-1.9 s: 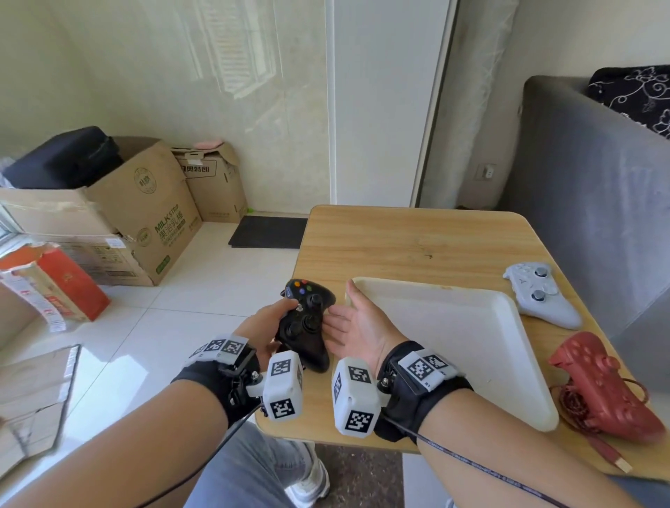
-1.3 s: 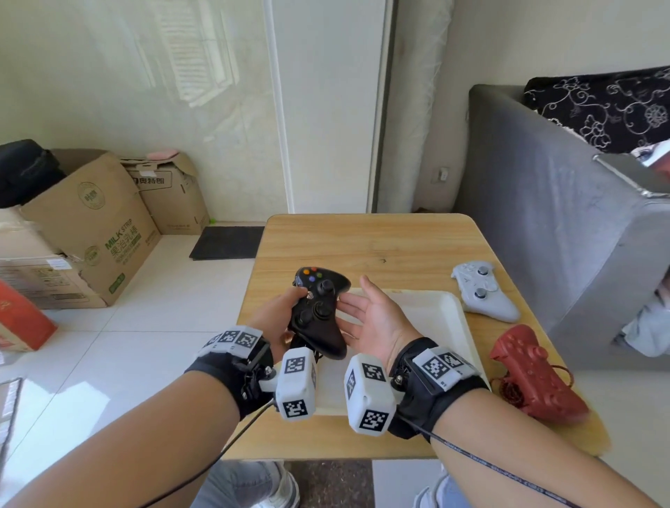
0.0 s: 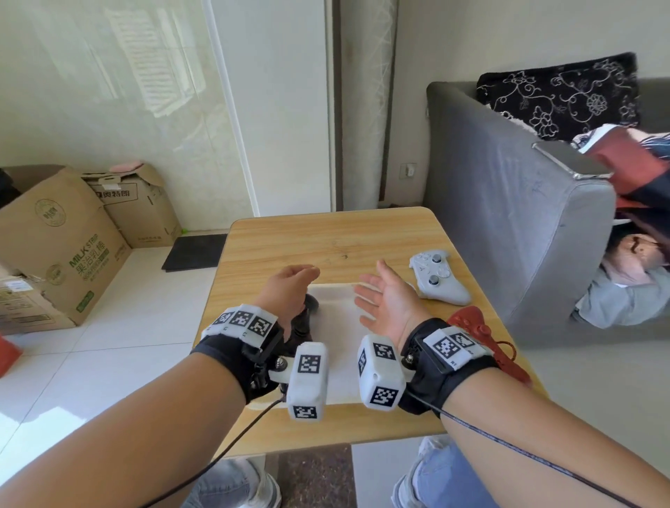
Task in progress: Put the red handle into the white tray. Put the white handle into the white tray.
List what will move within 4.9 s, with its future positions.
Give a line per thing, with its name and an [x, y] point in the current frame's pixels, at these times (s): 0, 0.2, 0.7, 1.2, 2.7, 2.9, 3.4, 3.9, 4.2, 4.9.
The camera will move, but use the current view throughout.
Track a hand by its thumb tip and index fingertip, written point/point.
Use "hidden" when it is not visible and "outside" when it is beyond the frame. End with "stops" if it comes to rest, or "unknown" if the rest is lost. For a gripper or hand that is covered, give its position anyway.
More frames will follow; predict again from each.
red game controller: [479, 333] [479, 333] [479, 333] [491, 350] [350, 312] [350, 316] [342, 321] [338, 328] [339, 328] [352, 340]
left hand: [318, 269]/[317, 270] [378, 277]/[380, 283] [468, 333]/[464, 344] [478, 327]/[494, 350] [343, 299]/[350, 319] [338, 307]/[347, 324] [325, 313]/[341, 331] [321, 316]/[332, 337] [323, 308]/[322, 323] [419, 242]/[418, 257]
right hand: [377, 259]/[355, 275] [431, 251]/[411, 266] [499, 305]/[501, 317] [485, 319]/[481, 338] [345, 310]/[354, 300] [345, 315]/[354, 300] [336, 321]/[346, 307] [328, 329]/[333, 316] [335, 324]/[341, 320] [443, 254]/[443, 256]

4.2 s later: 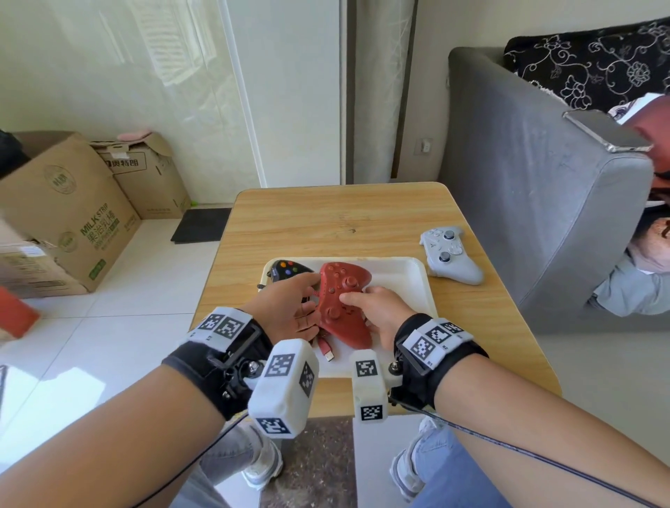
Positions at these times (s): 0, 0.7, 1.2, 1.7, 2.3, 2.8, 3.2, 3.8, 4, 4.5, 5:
red game controller: [342, 302] [355, 314] stops
white game controller: [449, 255] [448, 249] [448, 254] [450, 251] [405, 274] [387, 300] [392, 307] stops
white tray: [348, 314] [348, 314] [348, 314] [348, 314] [348, 314] [348, 314] [348, 314] [348, 314] [348, 314] [342, 317] [336, 299]
left hand: [325, 279]/[325, 295] [432, 214]/[430, 232] [433, 220]/[421, 229] [434, 238]/[431, 237] [395, 271]/[390, 259] [377, 297]/[377, 289] [378, 290]/[379, 295] [297, 238]/[295, 236] [265, 261]/[261, 258] [249, 316]/[246, 295] [269, 278]/[269, 291]
right hand: [338, 297]/[345, 294] [457, 228]/[457, 232] [462, 229]/[457, 243] [466, 236]/[460, 241] [428, 292]/[424, 268] [406, 323]/[401, 297] [409, 318]/[395, 309] [414, 276]/[413, 274] [419, 282]/[417, 293] [419, 300]/[419, 313] [426, 289]/[420, 298]

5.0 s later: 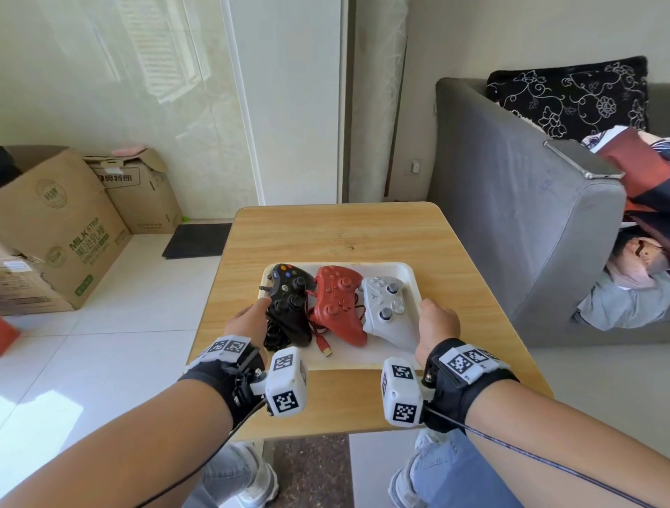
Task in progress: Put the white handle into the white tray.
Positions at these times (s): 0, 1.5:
white tray: [339, 315] [300, 238]
left hand: [274, 295]/[273, 307] [240, 224]/[238, 238]
right hand: [426, 306]/[420, 314] [362, 211]/[365, 226]

